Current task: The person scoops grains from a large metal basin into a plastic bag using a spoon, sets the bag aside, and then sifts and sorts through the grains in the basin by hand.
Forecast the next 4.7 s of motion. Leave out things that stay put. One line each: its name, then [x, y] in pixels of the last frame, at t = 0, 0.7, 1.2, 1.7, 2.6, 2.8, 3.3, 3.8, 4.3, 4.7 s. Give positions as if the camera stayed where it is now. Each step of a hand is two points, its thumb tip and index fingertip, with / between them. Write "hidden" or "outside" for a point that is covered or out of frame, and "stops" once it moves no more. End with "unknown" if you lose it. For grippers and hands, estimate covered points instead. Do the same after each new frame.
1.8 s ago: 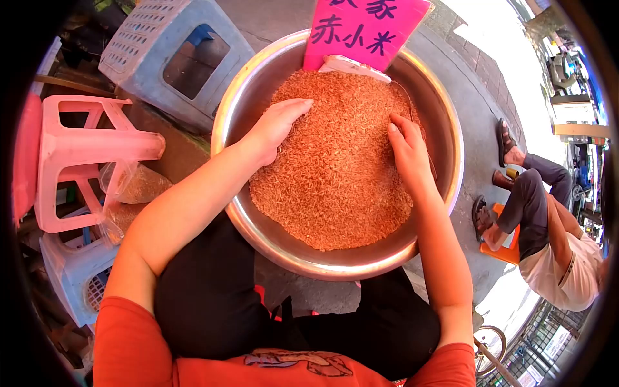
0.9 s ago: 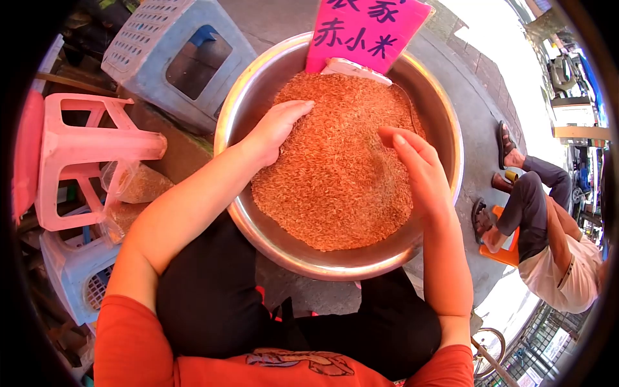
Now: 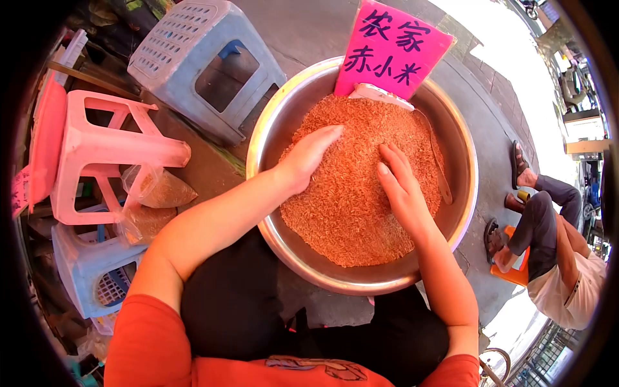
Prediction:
left hand: [340, 126]/[355, 129] [305, 104]/[322, 116] [296, 97]/[324, 115] [292, 96]/[318, 111] [364, 143]/[368, 137] [350, 121]/[344, 113] [367, 158]/[368, 147] [367, 198]/[340, 161] [347, 130]/[335, 112] [341, 114]/[343, 113]
right hand: [379, 168]/[382, 149] [388, 192]/[385, 178] [328, 222]/[322, 218] [294, 217]/[290, 209] [412, 174]/[405, 168] [417, 146]/[416, 138] [422, 167]/[407, 164] [398, 202]/[409, 180] [434, 172]/[437, 160] [441, 200]/[442, 197]

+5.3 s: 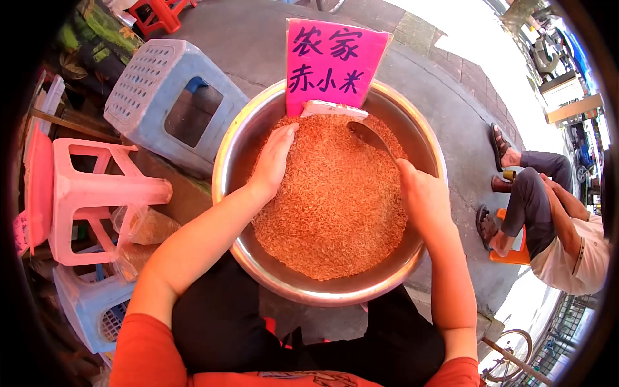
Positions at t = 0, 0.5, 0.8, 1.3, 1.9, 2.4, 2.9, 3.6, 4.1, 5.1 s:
metal spoon: [386, 148] [404, 158] [391, 147] [367, 141] [385, 145] stops
left hand: [288, 129]/[299, 127] [296, 140]/[312, 141] [296, 140]/[302, 137] [300, 144]/[307, 141] stops
right hand: [409, 179]/[404, 168] [440, 188]/[432, 181] [409, 148]/[412, 149] [379, 144]/[380, 139] [363, 179]/[364, 160] [360, 180]/[359, 171] [371, 184]/[377, 174] [376, 206]/[369, 199] [347, 269]/[337, 260] [386, 171]/[387, 158]

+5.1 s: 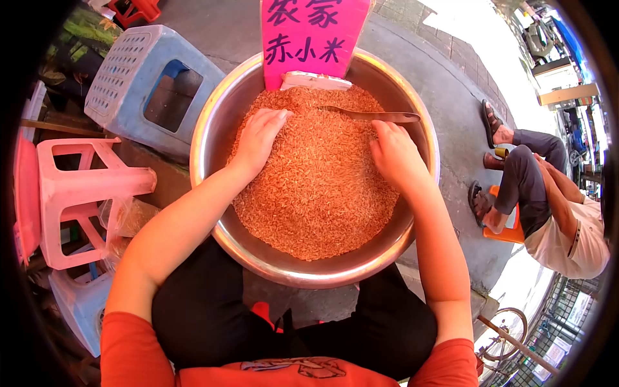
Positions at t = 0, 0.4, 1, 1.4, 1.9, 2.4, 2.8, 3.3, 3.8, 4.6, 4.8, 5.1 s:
metal spoon: [371, 116] [371, 116] [320, 74] [327, 71] stops
right hand: [373, 143]/[374, 129] [327, 182]/[328, 151] [324, 83]/[323, 87] [348, 126]/[358, 112] [375, 159]/[386, 147] [338, 149]/[334, 124] [368, 152]/[368, 145] [327, 215]/[318, 202] [352, 258]/[339, 243] [290, 277]/[288, 257] [280, 251]/[275, 217] [333, 203]/[330, 181]

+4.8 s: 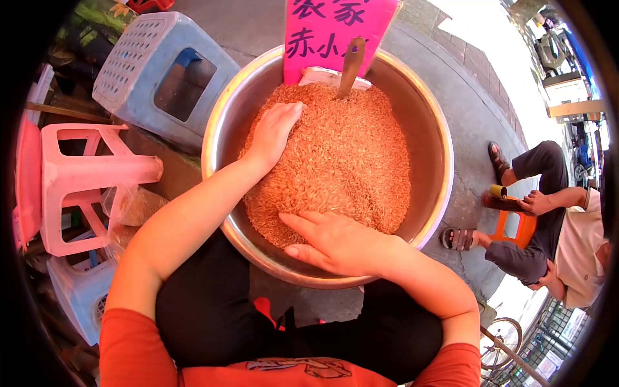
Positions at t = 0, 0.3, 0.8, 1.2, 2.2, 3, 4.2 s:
left hand: [296, 108]/[301, 110] [297, 107]/[301, 110] [298, 107]/[302, 110] [298, 108]/[302, 111] [298, 108]/[301, 111] [298, 110]/[301, 112] [325, 135]/[321, 126]
right hand: [293, 250]/[289, 215] [351, 205]/[349, 182] [409, 155]/[401, 141] [394, 157]/[393, 148] [364, 201]/[363, 187] [338, 198]/[334, 186] [349, 175]/[339, 145]

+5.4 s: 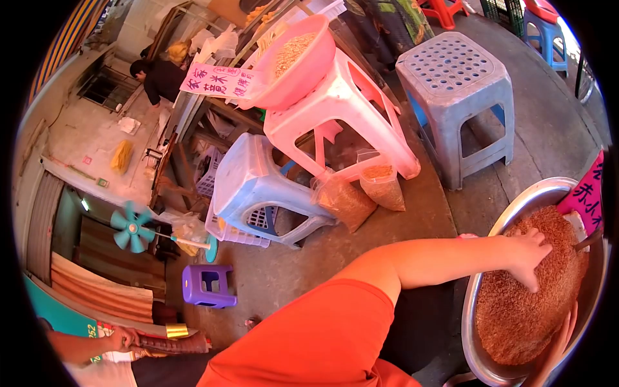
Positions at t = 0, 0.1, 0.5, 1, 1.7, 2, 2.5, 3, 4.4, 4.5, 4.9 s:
left hand: [526, 298]/[546, 247] [499, 299]/[532, 248] [506, 298]/[534, 265] [548, 248]/[547, 218] [553, 240]/[547, 248] [549, 250]/[546, 253] [550, 297]/[563, 274] [505, 302]/[535, 268] [502, 302]/[534, 277] [513, 306]/[536, 274] [542, 274]/[557, 239]
right hand: [571, 318]/[573, 301] [565, 318]/[568, 303] [560, 307]/[564, 295] [585, 296]/[584, 291] [573, 293]/[563, 286] [574, 293]/[575, 286] [567, 305]/[571, 291] [525, 339]/[554, 304] [517, 339]/[548, 303] [529, 332]/[555, 299] [529, 352]/[553, 321]

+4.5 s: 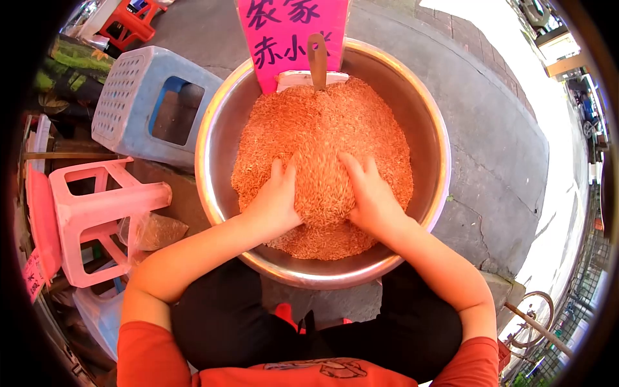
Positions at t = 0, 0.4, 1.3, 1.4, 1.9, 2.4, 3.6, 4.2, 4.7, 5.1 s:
left hand: [303, 209]/[296, 163] [273, 169]/[263, 123] [278, 174]/[284, 134] [267, 175]/[263, 117] [311, 182]/[305, 129] [299, 113]/[301, 117] [293, 127]/[311, 127] stops
right hand: [354, 205]/[342, 156] [360, 232]/[342, 185] [369, 209]/[357, 162] [391, 187]/[392, 133] [365, 161]/[360, 121] [354, 108]/[353, 115] [300, 215]/[296, 212] [327, 187]/[328, 182] [312, 189]/[307, 184] [323, 175]/[328, 173]

